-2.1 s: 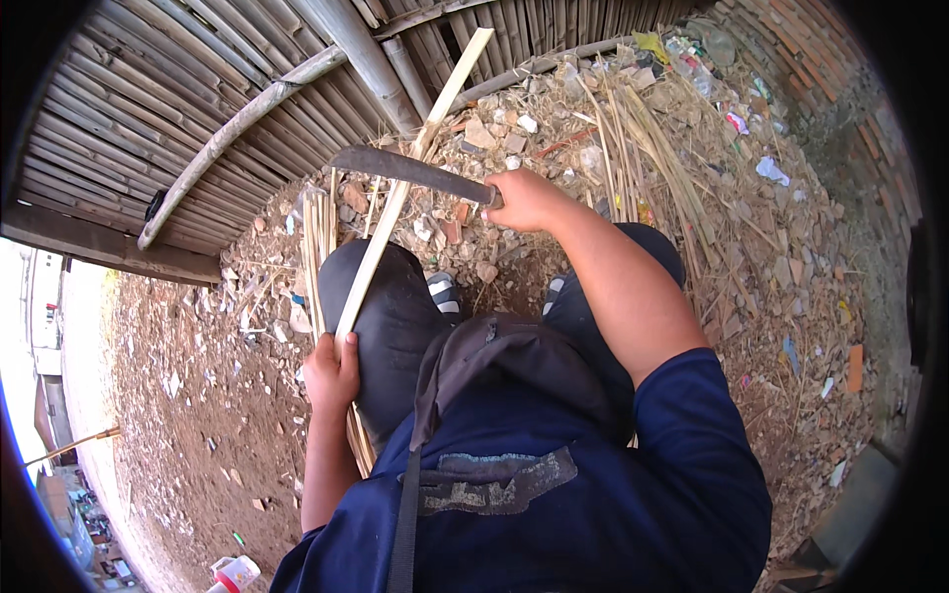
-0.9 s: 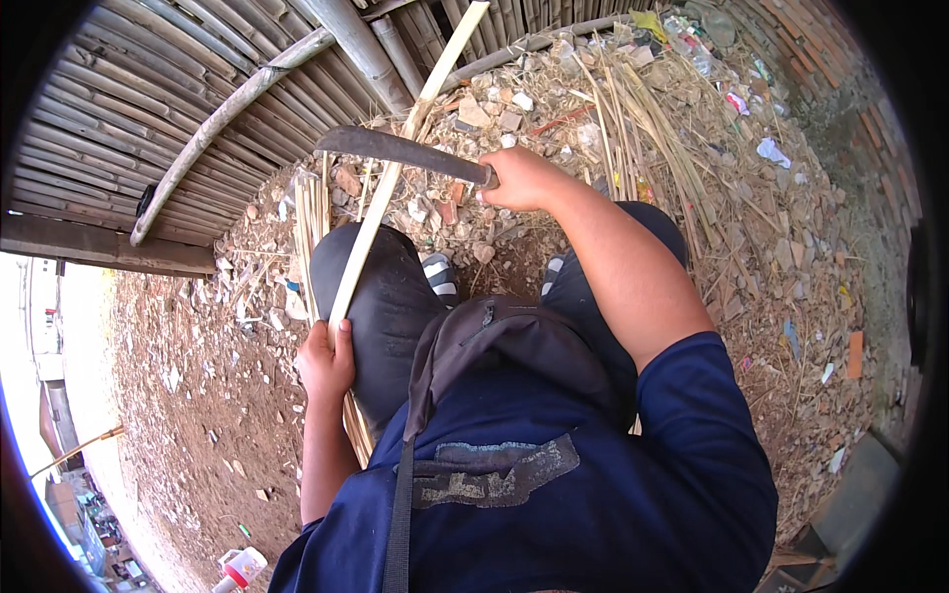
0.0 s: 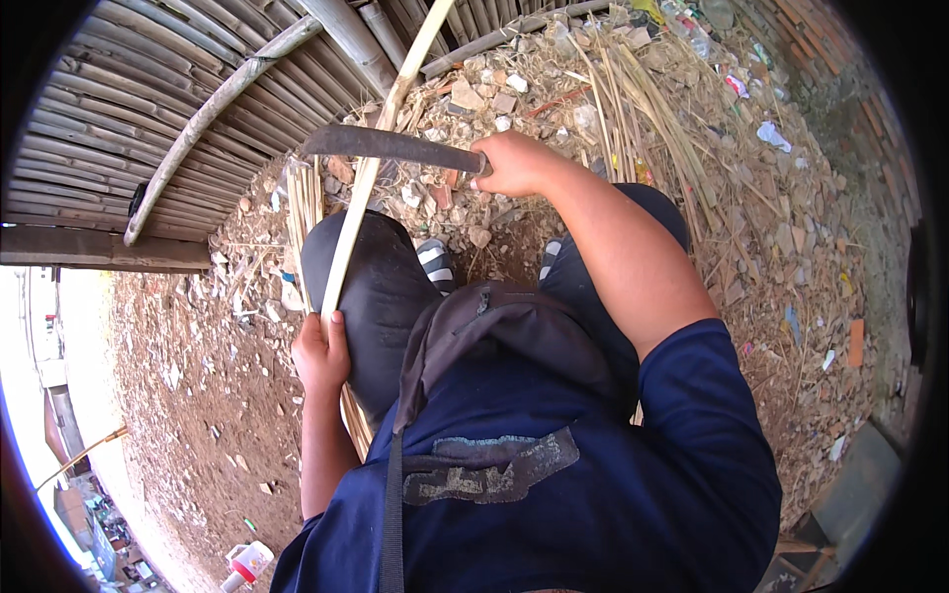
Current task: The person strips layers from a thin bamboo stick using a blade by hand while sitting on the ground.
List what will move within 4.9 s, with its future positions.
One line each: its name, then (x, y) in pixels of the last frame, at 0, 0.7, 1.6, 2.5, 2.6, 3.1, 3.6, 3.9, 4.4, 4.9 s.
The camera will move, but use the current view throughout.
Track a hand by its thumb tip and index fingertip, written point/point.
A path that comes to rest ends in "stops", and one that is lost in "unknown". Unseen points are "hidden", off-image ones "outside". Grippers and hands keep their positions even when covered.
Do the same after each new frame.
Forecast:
machete: (397, 145) (413, 135) (509, 39) (720, 129) (705, 195) (658, 288) (654, 293) (657, 301) (731, 264) (711, 120)
wide flat bamboo strip: (369, 166) (376, 162) (302, 214) hidden hidden hidden hidden hidden hidden hidden
thin bamboo stick: hidden hidden hidden hidden hidden hidden hidden (667, 314) (725, 245) (709, 146)
left hand: (336, 311)/(327, 337) (337, 312)/(326, 337) (297, 360)/(294, 382) (360, 413)/(361, 420) (359, 413)/(359, 421) (331, 407)/(332, 416) (332, 406)/(334, 415) (351, 387)/(352, 396) (355, 344)/(359, 351) (281, 274)/(278, 267)
right hand: (478, 186)/(477, 166) (495, 162)/(496, 144) (503, 114)/(518, 112) (699, 184)/(709, 187) (693, 243)/(702, 243) (655, 328)/(663, 328) (644, 335)/(653, 331) (645, 341)/(655, 337) (713, 310)/(719, 316) (733, 199)/(750, 205)

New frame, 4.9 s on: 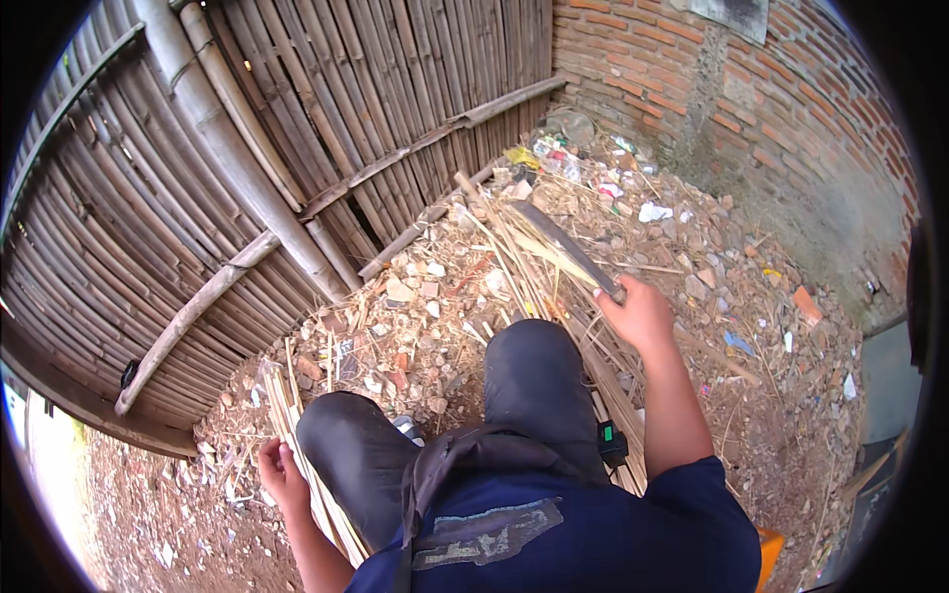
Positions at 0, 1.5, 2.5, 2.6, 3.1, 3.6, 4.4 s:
machete: (566, 248) (464, 306) (662, 304) (657, 316) (639, 347) (617, 348) (619, 340)
thin bamboo stick: (571, 267) (491, 329) (430, 274) (377, 259) (319, 352) (307, 368) (339, 369)
left hand: (283, 449)/(279, 445) (375, 327)/(376, 288) (284, 271)/(287, 258) (250, 294)/(251, 283) (262, 508)/(264, 504) (317, 522)/(316, 513) (323, 461)/(325, 460)
right hand: (601, 293)/(619, 288) (537, 341)/(553, 320) (693, 348)/(708, 334) (685, 354)/(701, 339) (641, 384)/(655, 364) (641, 388)/(649, 377) (640, 387)/(646, 381)

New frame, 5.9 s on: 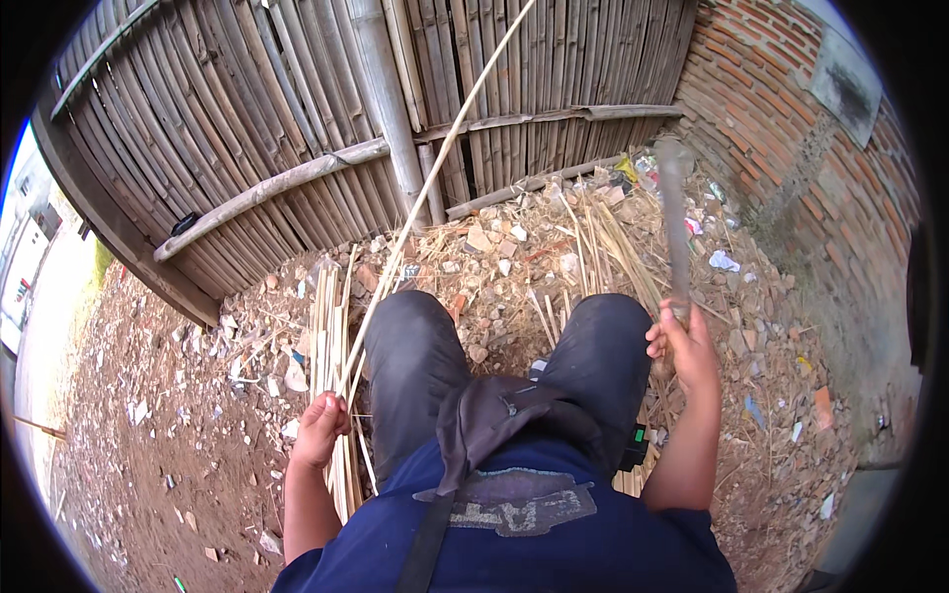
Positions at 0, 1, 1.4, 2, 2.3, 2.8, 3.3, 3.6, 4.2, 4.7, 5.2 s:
machete: (675, 230) (489, 197) (463, 201) (473, 242) (430, 306) (437, 296) (425, 317) (461, 263) (464, 259) (478, 242) (459, 267)
thin bamboo stick: (415, 211) (512, 257) (509, 245) (460, 261) (462, 293) (453, 291) (468, 301) (472, 303) (472, 297) (475, 299) (454, 289)
left hand: (332, 394)/(342, 411) (373, 433)/(376, 449) (408, 387)/(395, 392) (372, 399)/(365, 413) (366, 402)/(358, 415) (362, 406)/(353, 421) (372, 409)/(362, 426) (369, 411)/(367, 434) (369, 411)/(367, 433) (371, 410)/(367, 432) (364, 406)/(368, 431)
right hand: (661, 313)/(664, 306) (512, 270)/(507, 258) (502, 275)/(501, 256) (516, 285)/(517, 278) (503, 315)/(497, 305) (504, 308)/(500, 302) (496, 317)/(495, 310) (513, 296)/(513, 287) (516, 294)/(517, 284) (516, 286)/(519, 281) (516, 297)/(514, 289)

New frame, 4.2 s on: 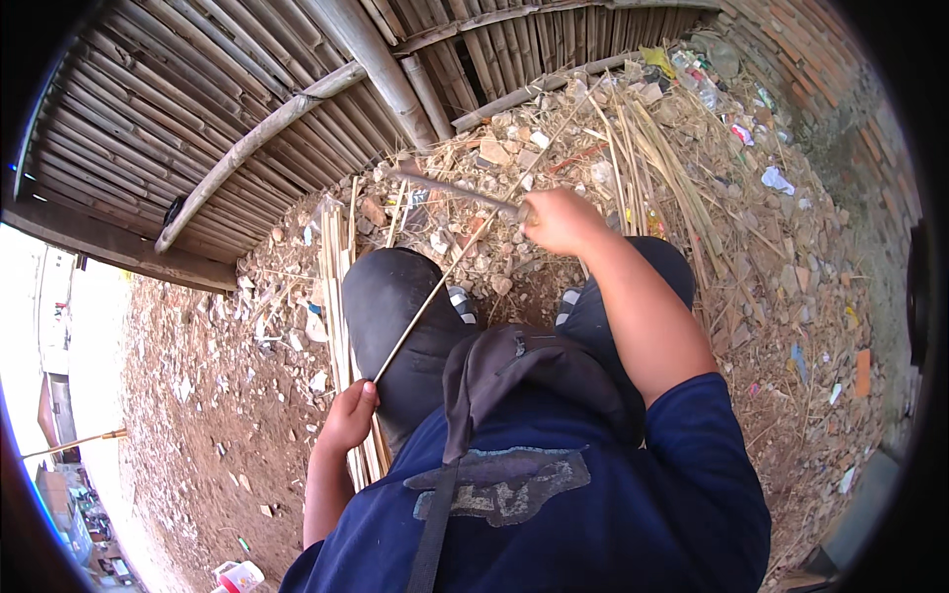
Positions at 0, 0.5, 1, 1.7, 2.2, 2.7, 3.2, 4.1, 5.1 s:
machete: (460, 193) (477, 168) (455, 202) (456, 194) (461, 189) (469, 179) (460, 211) (439, 243) (482, 150)
thin bamboo stick: (477, 234) (480, 238) (455, 227) (483, 237) (481, 234) (457, 263) (446, 275) (472, 238) (457, 226)
left hand: (371, 384)/(374, 404) (372, 383)/(373, 403) (366, 377)/(374, 402) (372, 379)/(372, 401) (370, 377)/(372, 401) (377, 376)/(384, 399) (388, 379)/(397, 395) (378, 385)/(379, 406) (369, 382)/(368, 399)
right hand: (528, 231)/(529, 218) (529, 220)/(533, 211) (530, 234)/(527, 222) (521, 233)/(525, 221) (527, 231)/(533, 220) (531, 218)/(536, 202) (532, 234)/(540, 218) (519, 248)/(521, 227) (537, 201)/(536, 189)

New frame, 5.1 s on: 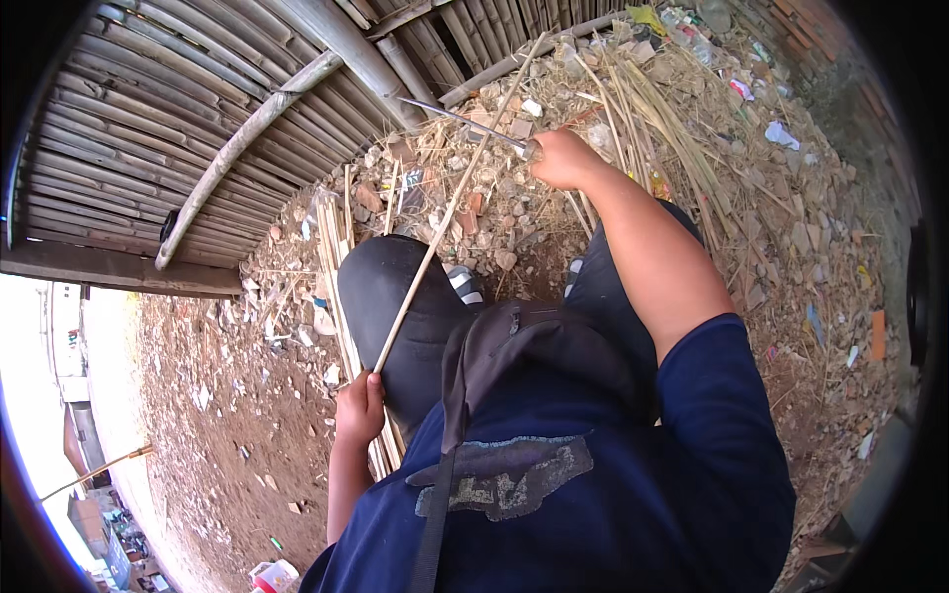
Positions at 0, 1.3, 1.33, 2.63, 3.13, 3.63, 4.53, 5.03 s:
machete: (470, 125) (462, 145) (468, 126) (446, 131) (449, 144) (445, 165) (468, 122) (506, 62)
thin bamboo stick: (452, 205) (437, 208) (441, 207) (430, 204) (426, 231) (433, 247) (438, 229) (420, 228)
left hand: (376, 373)/(378, 389) (365, 381)/(360, 392) (362, 382)/(358, 392) (367, 362)/(367, 380) (365, 368)/(364, 383) (367, 362)/(365, 381) (355, 375)/(355, 393) (342, 395)/(338, 403)
right hand: (533, 172)/(531, 159) (527, 180)/(527, 170) (535, 167)/(535, 156) (524, 175)/(521, 162) (532, 179)/(526, 168) (532, 186)/(523, 179) (547, 162)/(545, 150) (554, 132)/(561, 121)

